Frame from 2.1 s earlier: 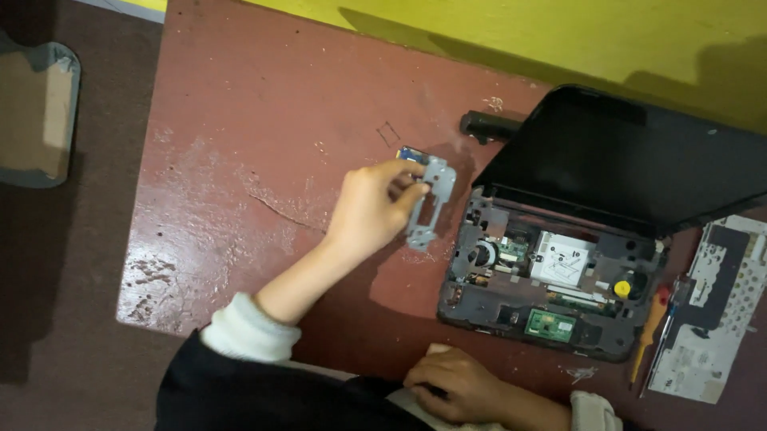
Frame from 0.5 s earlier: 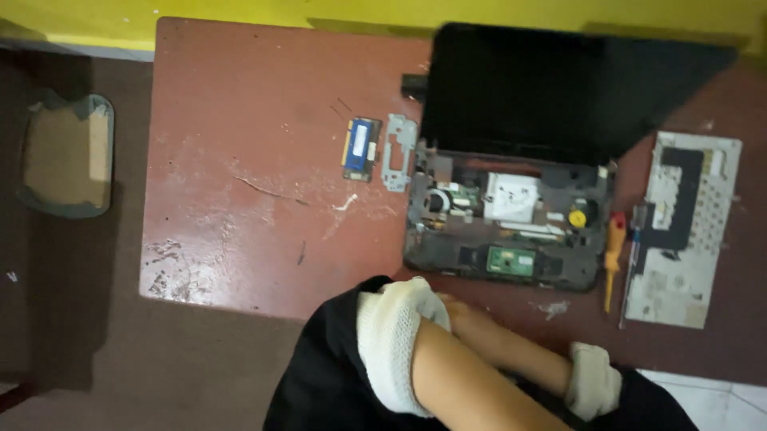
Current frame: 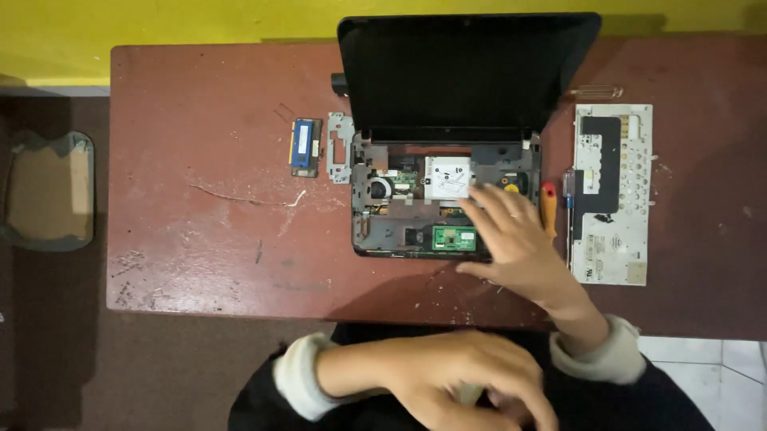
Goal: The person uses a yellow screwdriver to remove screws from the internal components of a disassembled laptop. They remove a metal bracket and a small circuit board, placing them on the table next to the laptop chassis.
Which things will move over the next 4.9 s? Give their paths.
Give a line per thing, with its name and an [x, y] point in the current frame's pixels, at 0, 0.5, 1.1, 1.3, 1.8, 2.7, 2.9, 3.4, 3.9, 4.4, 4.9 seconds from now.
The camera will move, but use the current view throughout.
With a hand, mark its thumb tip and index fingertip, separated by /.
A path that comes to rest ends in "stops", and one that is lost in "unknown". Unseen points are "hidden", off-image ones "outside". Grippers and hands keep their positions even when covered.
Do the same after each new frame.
black laptop top cover frame with green touchpad board: [446, 204] [445, 202] [453, 193] [463, 193] [602, 211] [713, 199] [690, 204] [713, 197] stops
yellow screwdriver with red cap: [549, 215] [549, 215] [549, 215] [549, 215] [549, 215] [549, 215] [549, 215] [549, 215] [549, 215] [549, 213] [569, 207]
left hand: [511, 429]/[534, 430] [406, 283]/[422, 284] [348, 181]/[348, 157] [350, 176]/[367, 162] [387, 224]/[391, 220] [414, 219]/[413, 216] [414, 220]/[413, 218] [428, 217]/[434, 212] [427, 248]/[426, 222] [473, 236]/[475, 190] [490, 222]/[492, 173]
right hand: [456, 272]/[456, 199] [444, 268]/[430, 207] [456, 251]/[448, 193] [464, 248]/[458, 190] [583, 275]/[606, 211] [657, 208]/[727, 186] [645, 210]/[706, 194] [682, 201]/[702, 181] [542, 224]/[549, 210] [549, 218]/[571, 185] [583, 230]/[565, 221]

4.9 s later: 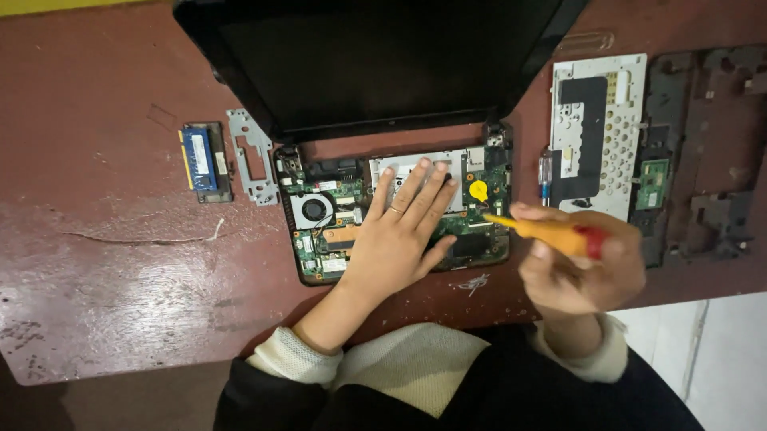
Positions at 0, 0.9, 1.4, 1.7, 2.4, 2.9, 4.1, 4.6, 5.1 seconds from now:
yellow screwdriver with red cap: [551, 233] [515, 247] [511, 238] [502, 250] [509, 249] [504, 246] [507, 247] [519, 264] [536, 268]
left hand: [458, 236]/[456, 180] [458, 237]/[456, 183] [459, 242]/[458, 187] [451, 247]/[456, 200] [507, 246]/[522, 236] [501, 246]/[501, 225] [503, 259]/[499, 231] [452, 232]/[459, 213] [467, 227]/[468, 212]
right hand: [568, 261]/[548, 252] [496, 243]/[554, 250] [495, 244]/[535, 235] [506, 250]/[514, 253] [522, 262]/[508, 242] [518, 255]/[521, 245] [494, 253]/[519, 223] [521, 279]/[523, 250] [535, 267]/[526, 253]

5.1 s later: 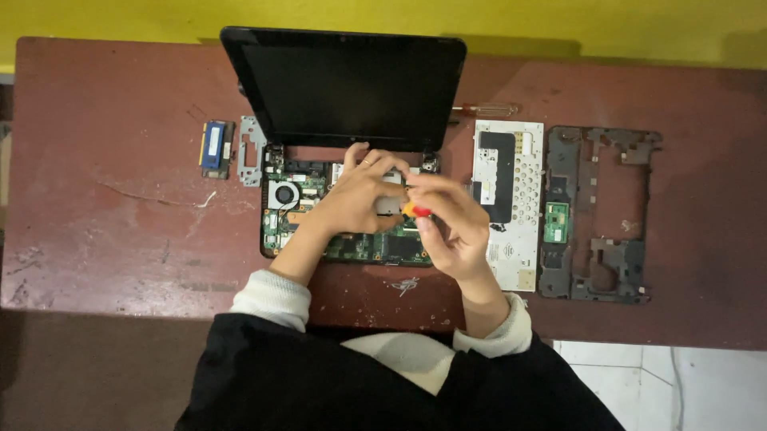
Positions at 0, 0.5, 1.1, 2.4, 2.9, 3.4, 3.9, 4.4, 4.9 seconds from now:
yellow screwdriver with red cap: [413, 210] [413, 214] [401, 206] [417, 214] [410, 207] [411, 211] [472, 237] [351, 229] [409, 201]
left hand: [403, 223]/[403, 209] [399, 224]/[399, 210] [398, 222]/[397, 209] [403, 216]/[400, 209] [401, 215]/[398, 210] [404, 216]/[401, 212] [306, 223]/[300, 220] [199, 204]/[197, 203] [191, 203]/[190, 193]
right hand: [418, 216]/[411, 201] [425, 218]/[417, 204] [407, 207]/[408, 195] [430, 219]/[433, 203] [410, 206]/[414, 185] [426, 225]/[419, 210] [486, 228]/[511, 215] [357, 220]/[364, 191] [425, 184]/[427, 172]

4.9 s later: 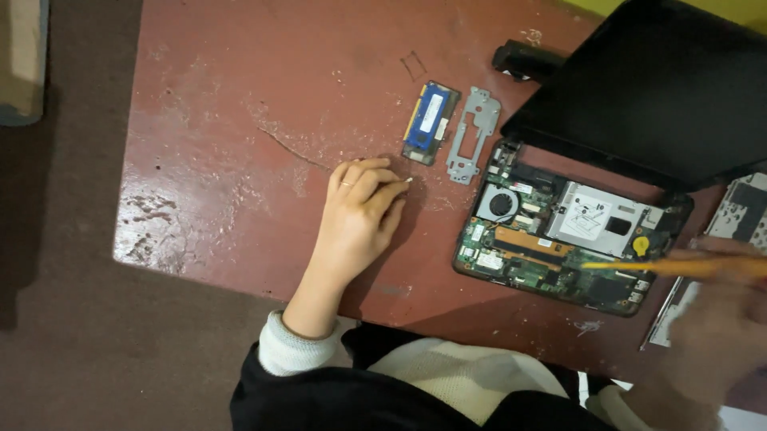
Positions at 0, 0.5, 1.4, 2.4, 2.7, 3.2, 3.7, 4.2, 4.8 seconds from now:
yellow screwdriver with red cap: [683, 267] outside outside outside outside outside outside outside outside
left hand: [400, 197]/[406, 185] [516, 297]/[542, 269] [513, 284]/[535, 275] [566, 314]/[556, 278] [647, 241]/[670, 217] [741, 239]/outside [758, 250]/outside [726, 240]/[753, 227] [635, 208]/[641, 206]
right hand: [731, 261]/[738, 248] outside [755, 254]/outside outside outside outside outside outside outside

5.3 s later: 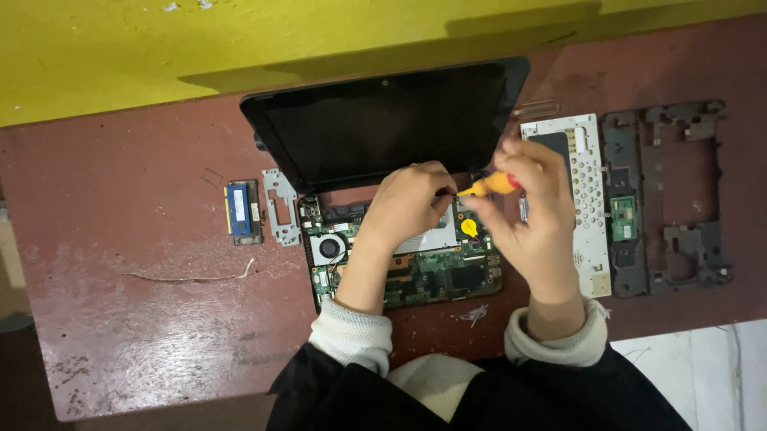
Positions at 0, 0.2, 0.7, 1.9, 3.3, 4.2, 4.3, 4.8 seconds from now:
yellow screwdriver with red cap: [491, 184] [503, 192] [514, 192] [540, 192] [506, 193] [483, 206] [492, 202] [483, 200]
right hand: [479, 190]/[497, 163] [506, 191]/[505, 182] [517, 197]/[521, 191] [550, 194]/[570, 195] [511, 195]/[519, 193] [465, 207]/[491, 195] [474, 201]/[505, 191] [478, 200]/[488, 187]

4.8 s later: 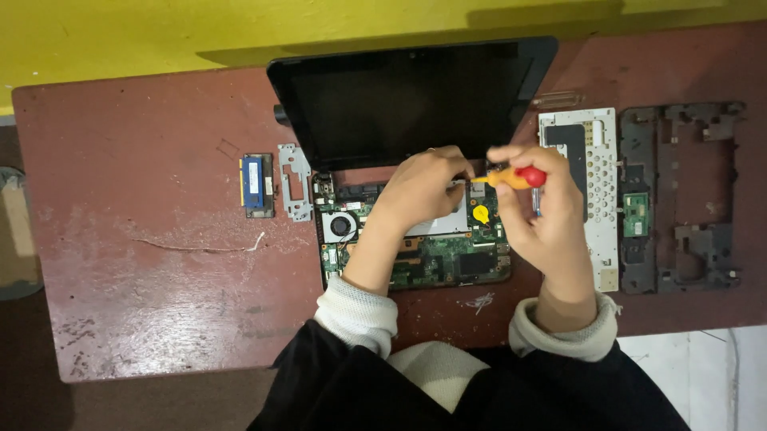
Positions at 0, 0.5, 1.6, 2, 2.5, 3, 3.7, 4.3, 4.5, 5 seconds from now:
yellow screwdriver with red cap: [509, 178] [526, 176] [578, 171] [590, 183] [617, 207] [604, 200] [587, 185] [592, 185] [593, 185] [548, 191]
left hand: [461, 189]/[464, 184] [457, 184]/[462, 184] [460, 178]/[460, 184] [456, 178]/[452, 182] [456, 178]/[454, 169] [463, 184]/[459, 184] [440, 180]/[457, 179] [455, 180]/[454, 181] [455, 178]/[452, 181] [438, 195]/[445, 171]
right hand: [503, 179]/[516, 165] [525, 168]/[551, 149] [593, 177]/[633, 155] [614, 185]/[659, 175] [644, 212]/[701, 208] [634, 198]/[678, 197] [611, 187]/[650, 179] [614, 188]/[656, 179] [618, 189]/[658, 179] [560, 191]/[587, 180]

